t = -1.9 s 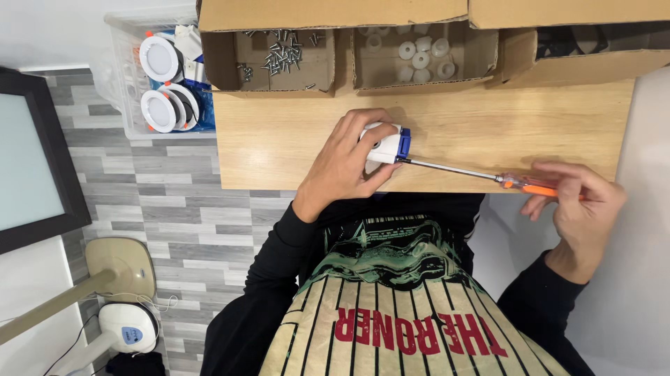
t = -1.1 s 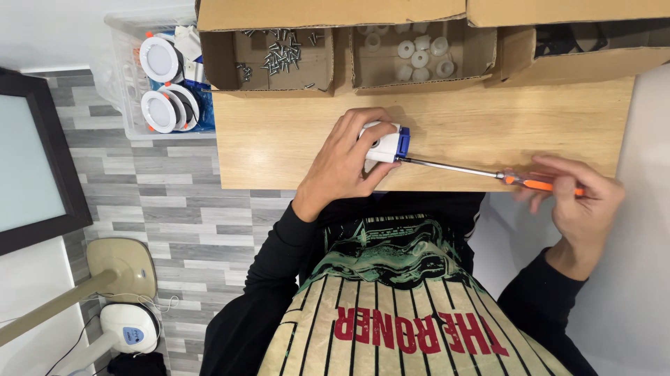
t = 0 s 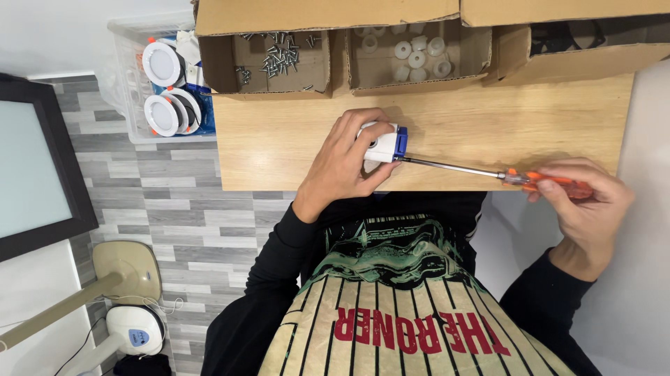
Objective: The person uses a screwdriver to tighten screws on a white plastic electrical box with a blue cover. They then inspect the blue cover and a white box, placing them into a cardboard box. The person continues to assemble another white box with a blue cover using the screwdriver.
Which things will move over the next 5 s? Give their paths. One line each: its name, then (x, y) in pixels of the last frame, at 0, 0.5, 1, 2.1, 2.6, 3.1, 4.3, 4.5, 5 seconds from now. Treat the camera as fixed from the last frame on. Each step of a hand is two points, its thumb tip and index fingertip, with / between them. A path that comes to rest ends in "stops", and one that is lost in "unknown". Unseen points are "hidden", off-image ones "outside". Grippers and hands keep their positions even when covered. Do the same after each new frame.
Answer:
orange-handled screwdriver: (506, 176) (505, 173) (508, 172) (502, 176) (504, 171) (506, 175) (534, 162) (534, 158) (533, 169)
left hand: (398, 160)/(390, 130) (399, 159)/(391, 129) (399, 158)/(391, 127) (399, 159)/(391, 128) (395, 160)/(391, 126) (398, 159)/(388, 128) (320, 112)/(310, 111) (391, 164)/(376, 126) (390, 168)/(383, 141)
right hand: (537, 180)/(542, 170) (548, 175)/(543, 154) (539, 185)/(557, 174) (538, 178)/(540, 170) (544, 185)/(544, 159) (547, 187)/(552, 174) (579, 193)/(589, 177) (580, 188)/(594, 171) (603, 177)/(597, 170)

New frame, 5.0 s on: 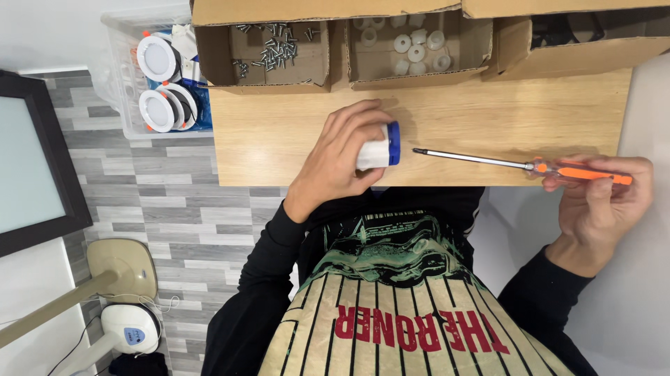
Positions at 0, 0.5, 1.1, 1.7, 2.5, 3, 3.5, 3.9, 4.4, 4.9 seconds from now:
orange-handled screwdriver: (532, 166) (510, 166) (504, 165) (497, 173) stops
left hand: (389, 165)/(383, 138) (393, 162)/(383, 144) (398, 168)/(393, 140) stops
right hand: (603, 175)/(596, 168) (576, 175)/(573, 163) (566, 169)/(561, 161) (540, 175)/(537, 168) (529, 173)/(539, 159) (537, 170)/(526, 164) (531, 187)/(533, 159) (527, 179)/(536, 173) (541, 164)/(533, 168) (550, 163)/(531, 155)

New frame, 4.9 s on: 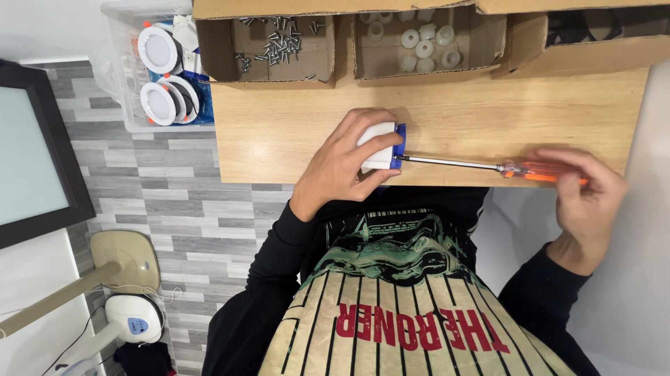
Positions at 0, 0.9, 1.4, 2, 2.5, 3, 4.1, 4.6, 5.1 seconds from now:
orange-handled screwdriver: (504, 168) (504, 171) (504, 173) (507, 171) (506, 170) (510, 171) (538, 157) (534, 161) (537, 164)
left hand: (400, 169)/(401, 141) (400, 169)/(401, 141) (397, 164)/(406, 135) (395, 159)/(406, 134) (390, 158)/(404, 136) (397, 156)/(405, 136) (293, 94)/(288, 100) (407, 166)/(390, 120) (403, 151)/(392, 137)
right hand: (561, 163)/(541, 153) (545, 169)/(540, 163) (552, 189)/(542, 161) (539, 189)/(548, 160) (536, 181)/(548, 176) (537, 186)/(553, 190) (578, 181)/(596, 174) (603, 170)/(603, 158) (607, 170)/(604, 160)

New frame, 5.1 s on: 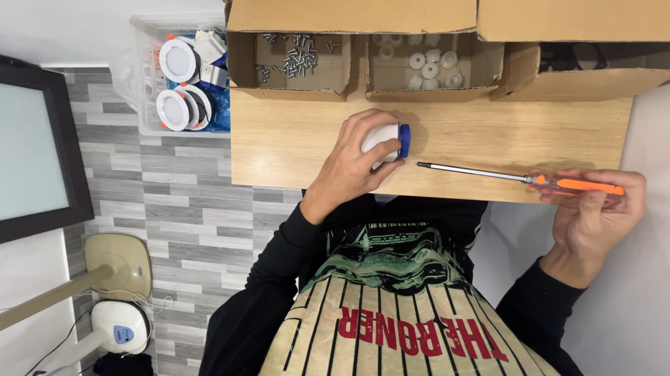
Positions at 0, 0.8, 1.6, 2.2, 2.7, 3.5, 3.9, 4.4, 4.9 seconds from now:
orange-handled screwdriver: (531, 180) (511, 174) (507, 170) (506, 170) (502, 175) (501, 181) (504, 177) stops
left hand: (407, 161)/(398, 146) (408, 163)/(407, 148) (409, 162)/(411, 148) stops
right hand: (594, 186)/(592, 178) (569, 174)/(572, 171) (564, 163)/(561, 167) (567, 162)/(563, 168) (540, 179)/(548, 173) (546, 182)/(540, 175) (531, 189)/(548, 181) (543, 177)/(546, 176) (543, 179)/(544, 159)

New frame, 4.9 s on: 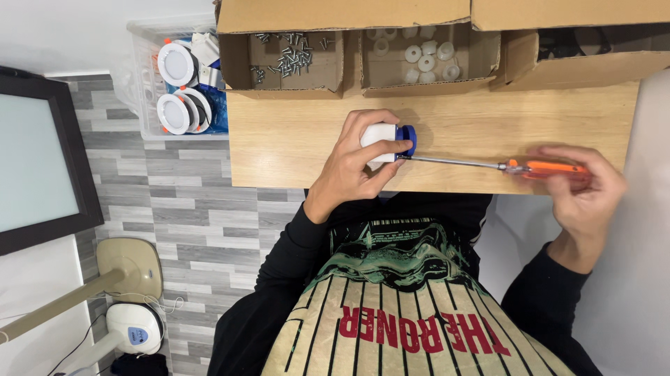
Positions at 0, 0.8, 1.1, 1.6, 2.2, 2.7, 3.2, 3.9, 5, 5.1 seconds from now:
white plastic box with blue cover: (387, 143) (387, 143) (387, 143) (386, 143) (386, 150) (386, 160) (384, 164) (389, 163) (384, 147) (386, 146)
right hand: (546, 169)/(546, 149) (558, 154)/(542, 157) (541, 163)/(544, 160) (565, 154)/(546, 145) (545, 186)/(558, 159) (540, 179)/(560, 168) (543, 165)/(550, 160) (539, 173)/(552, 164) (539, 174)/(552, 172) (539, 179)/(552, 177)

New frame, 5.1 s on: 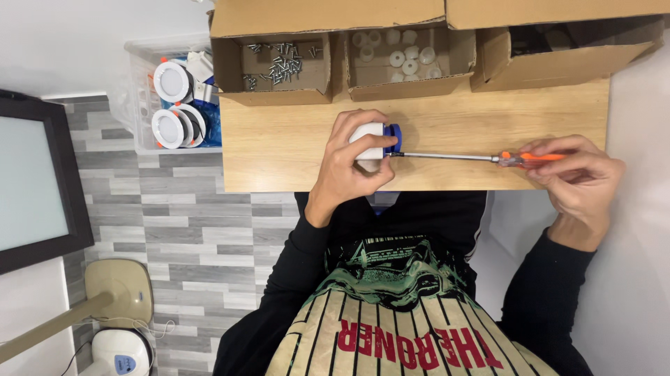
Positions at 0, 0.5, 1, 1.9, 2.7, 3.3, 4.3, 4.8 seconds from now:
orange-handled screwdriver: (496, 159) (503, 165) (515, 164) (525, 147) (515, 156) (503, 164) (493, 166) (492, 165)
left hand: (388, 156)/(394, 143) (389, 155)/(389, 151) (390, 152)/(387, 157) (335, 123)/(327, 120) (394, 160)/(381, 136) (392, 159)/(385, 146) (389, 159)/(387, 147) (387, 158)/(391, 147)
right hand: (526, 174)/(538, 171) (531, 182)/(552, 183) (553, 181)/(569, 187) (569, 166)/(588, 150) (569, 158)/(581, 149) (552, 169)/(563, 159) (535, 164)/(536, 154) (517, 179)/(535, 168)

